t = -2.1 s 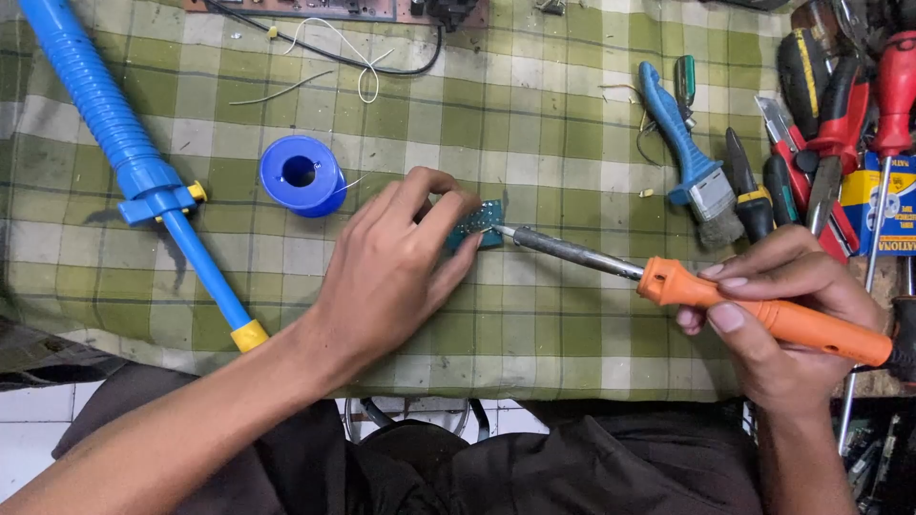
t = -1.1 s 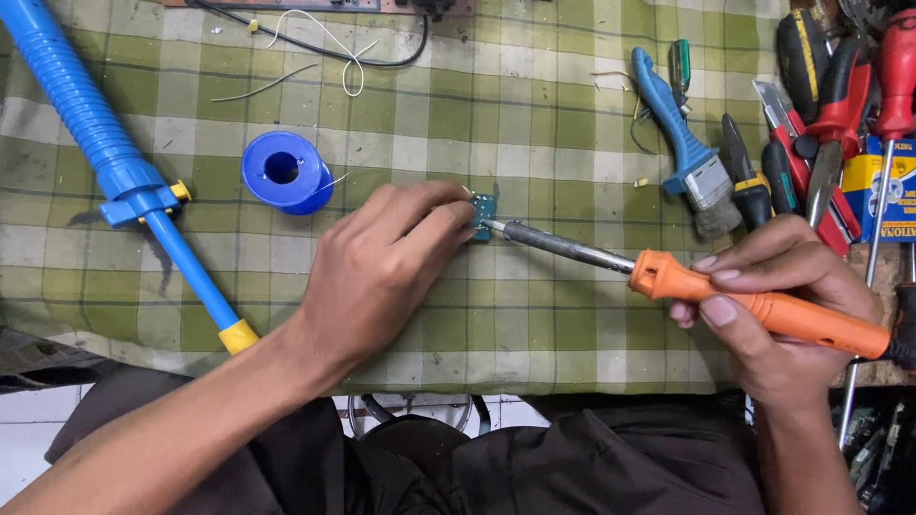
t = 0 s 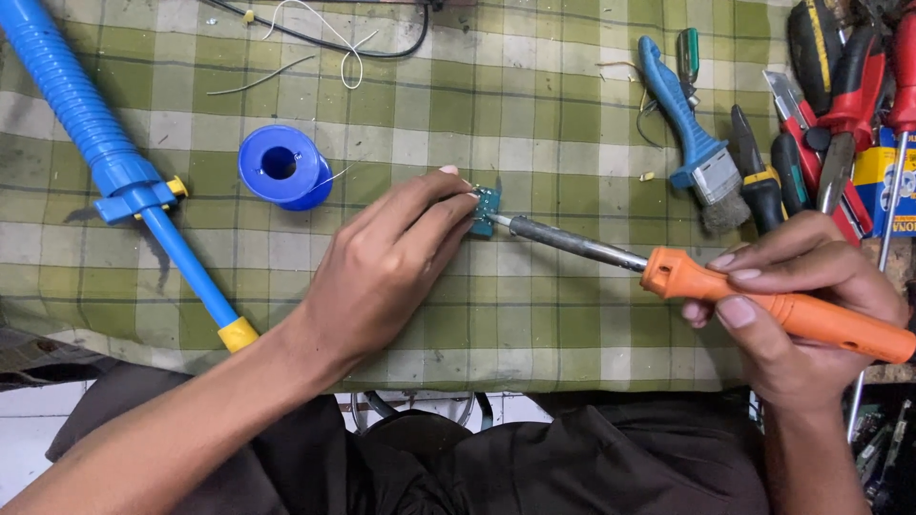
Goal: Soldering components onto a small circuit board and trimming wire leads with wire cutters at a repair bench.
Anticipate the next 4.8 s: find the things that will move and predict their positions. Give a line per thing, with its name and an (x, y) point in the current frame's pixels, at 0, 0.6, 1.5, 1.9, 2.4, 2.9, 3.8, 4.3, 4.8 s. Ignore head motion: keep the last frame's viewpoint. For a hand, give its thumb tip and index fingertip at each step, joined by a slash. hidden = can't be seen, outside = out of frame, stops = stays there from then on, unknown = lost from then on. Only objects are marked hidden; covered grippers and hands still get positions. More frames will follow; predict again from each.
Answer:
left hand: (470, 217)/(469, 199) (475, 219)/(470, 200) (473, 211)/(473, 188) (467, 212)/(468, 207) (448, 214)/(465, 215) (448, 216)/(462, 215) (437, 221)/(459, 213) stops

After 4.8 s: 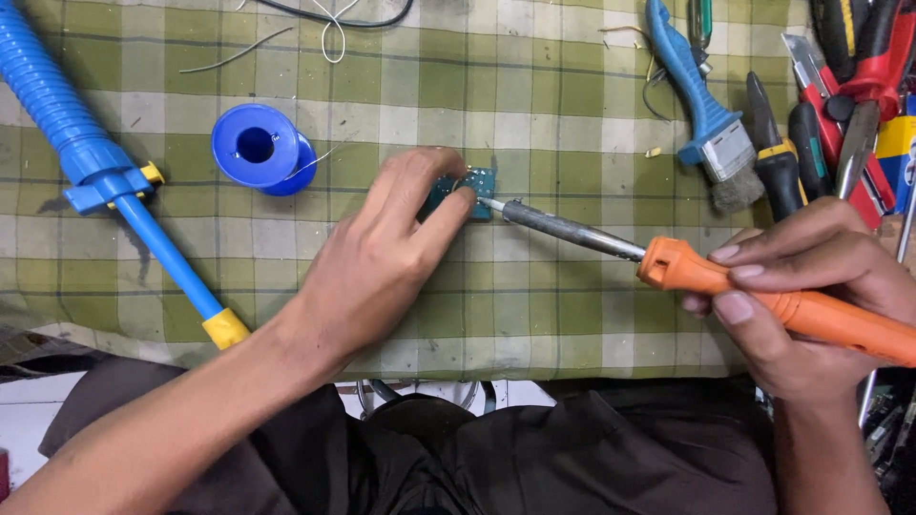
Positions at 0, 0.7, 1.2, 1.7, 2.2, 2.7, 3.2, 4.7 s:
right hand: (726, 284)/(752, 278) (732, 290)/(754, 279) (722, 286)/(752, 280) (728, 289)/(754, 278) (728, 291)/(753, 281) (729, 294)/(759, 284) (716, 297)/(747, 286) (713, 303)/(741, 293)

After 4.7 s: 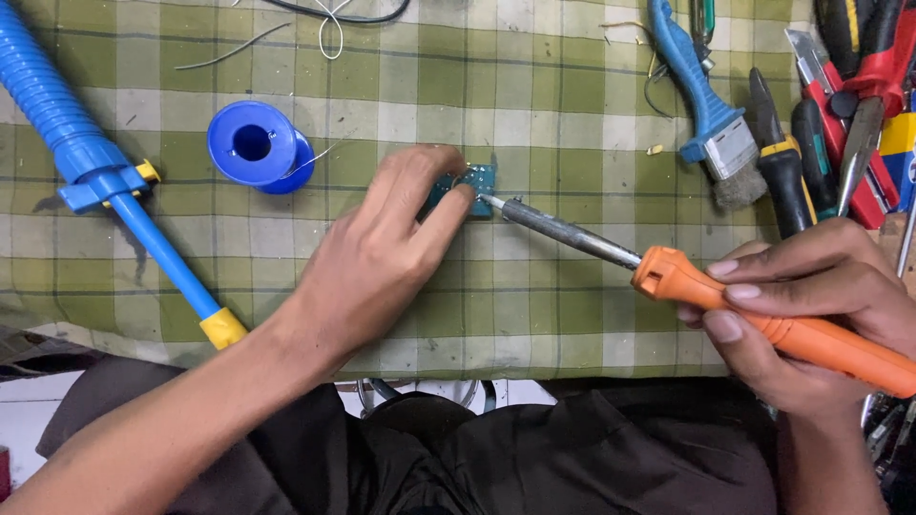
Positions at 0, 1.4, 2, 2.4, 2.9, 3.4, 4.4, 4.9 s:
orange-handled soldering iron: (696, 289) (747, 276) (773, 273) (797, 269) (829, 270) (826, 265) outside outside
small green circuit board: (475, 190) (477, 191) (470, 193) (469, 199) (453, 205) (451, 204) (464, 233) (443, 232)
left hand: (425, 197)/(451, 192) (420, 197)/(463, 180) (436, 192)/(453, 175) (417, 226)/(450, 173) (465, 252)/(441, 144) (468, 230)/(448, 142) (456, 227)/(428, 204) (428, 225)/(416, 210)
right hand: (714, 302)/(743, 293) (783, 299)/(810, 286) (805, 291)/(840, 273) (831, 286)/(859, 275) (854, 281)/(889, 280) (855, 270)/(884, 269) outside outside

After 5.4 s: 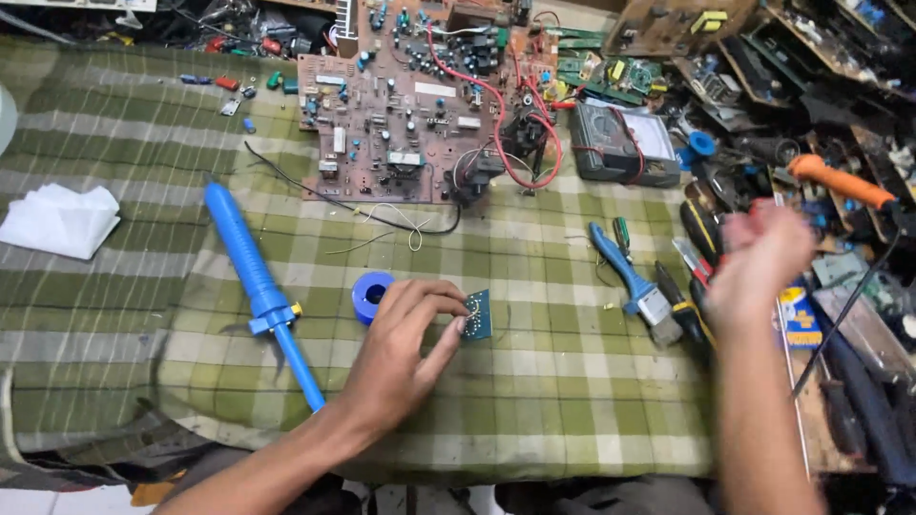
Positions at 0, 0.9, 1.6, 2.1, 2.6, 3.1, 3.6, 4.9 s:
small green circuit board: (475, 315) (482, 326) (484, 341) (486, 343) (484, 314) (497, 312) stops
thin white wire: (408, 223) (408, 223) (408, 223) (408, 223) (408, 223) (408, 223) (413, 228) (512, 300)
blue solder spool: (374, 298) (374, 298) (374, 298) (374, 298) (378, 295) (344, 280) hidden (338, 288)
left hand: (463, 324)/(463, 317) (451, 321)/(454, 316) (453, 325)/(448, 313) (451, 328)/(444, 316) (399, 304)/(380, 266) (357, 304)/(349, 252) (374, 235)/(389, 211) (475, 295)/(473, 289)
right hand: (762, 213)/(768, 209) (477, 356)/(473, 286) (481, 362)/(471, 310) (480, 369)/(471, 314) (480, 337)/(471, 292) (492, 344)/(487, 277) (503, 320)/(493, 284) (538, 290)/(532, 284)

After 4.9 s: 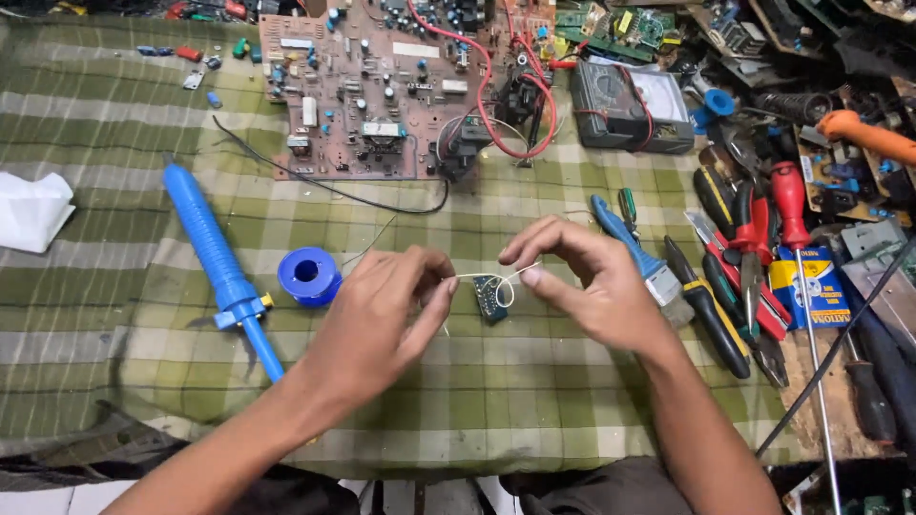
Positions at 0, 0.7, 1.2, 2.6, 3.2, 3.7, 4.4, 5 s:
thin white wire: (501, 283) (482, 250) hidden (523, 357) (534, 351) (501, 375) (358, 307) (376, 328)
yellow and black wire cutters: (696, 289) (696, 289) (696, 289) hidden (728, 310) (610, 230) (553, 258) (543, 293)
left hand: (451, 281)/(448, 275) (431, 271)/(433, 264) (487, 321)/(482, 272) (476, 312)/(474, 298) (482, 305)/(474, 305) (467, 305)/(469, 308) (443, 288)/(446, 283) (461, 319)/(463, 316)
right hand: (523, 274)/(515, 268) (532, 268)/(525, 253) (492, 312)/(487, 285) (651, 231)/(657, 227) (653, 255)/(675, 263) (637, 206)/(632, 180) (524, 279)/(535, 225) (519, 302)/(564, 299)

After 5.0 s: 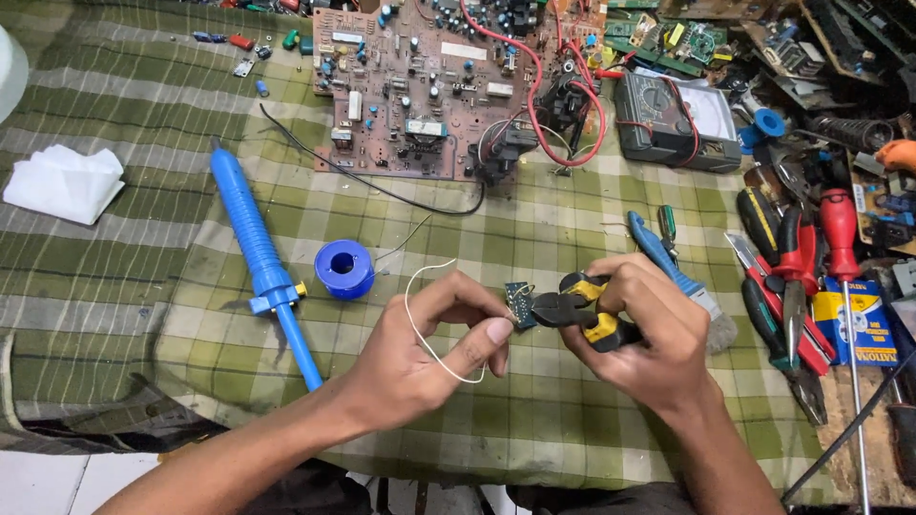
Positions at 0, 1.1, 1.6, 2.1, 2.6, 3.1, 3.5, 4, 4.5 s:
thin white wire: (417, 332) (415, 322) (422, 324) (427, 325) (439, 323) (434, 311) (466, 262) (474, 323) (474, 323)
yellow and black wire cutters: (580, 309) (572, 310) (572, 312) (575, 320) (570, 316) (607, 242) (661, 239) (692, 241) (652, 273)
left hand: (506, 331)/(505, 328) (505, 326)/(507, 322) (506, 327)/(509, 322) (508, 334)/(515, 329) (505, 326)/(509, 321) (504, 324)/(507, 315) (477, 293)/(469, 295) (461, 278)/(435, 264) (606, 93)/(599, 67)
right hand: (559, 317)/(607, 318) (550, 321)/(595, 319) (550, 324)/(597, 320) (561, 319)/(605, 323) (541, 329)/(560, 307) (588, 276)/(611, 261) (648, 243)/(636, 236) (669, 223)/(656, 238) (629, 291)/(671, 292)

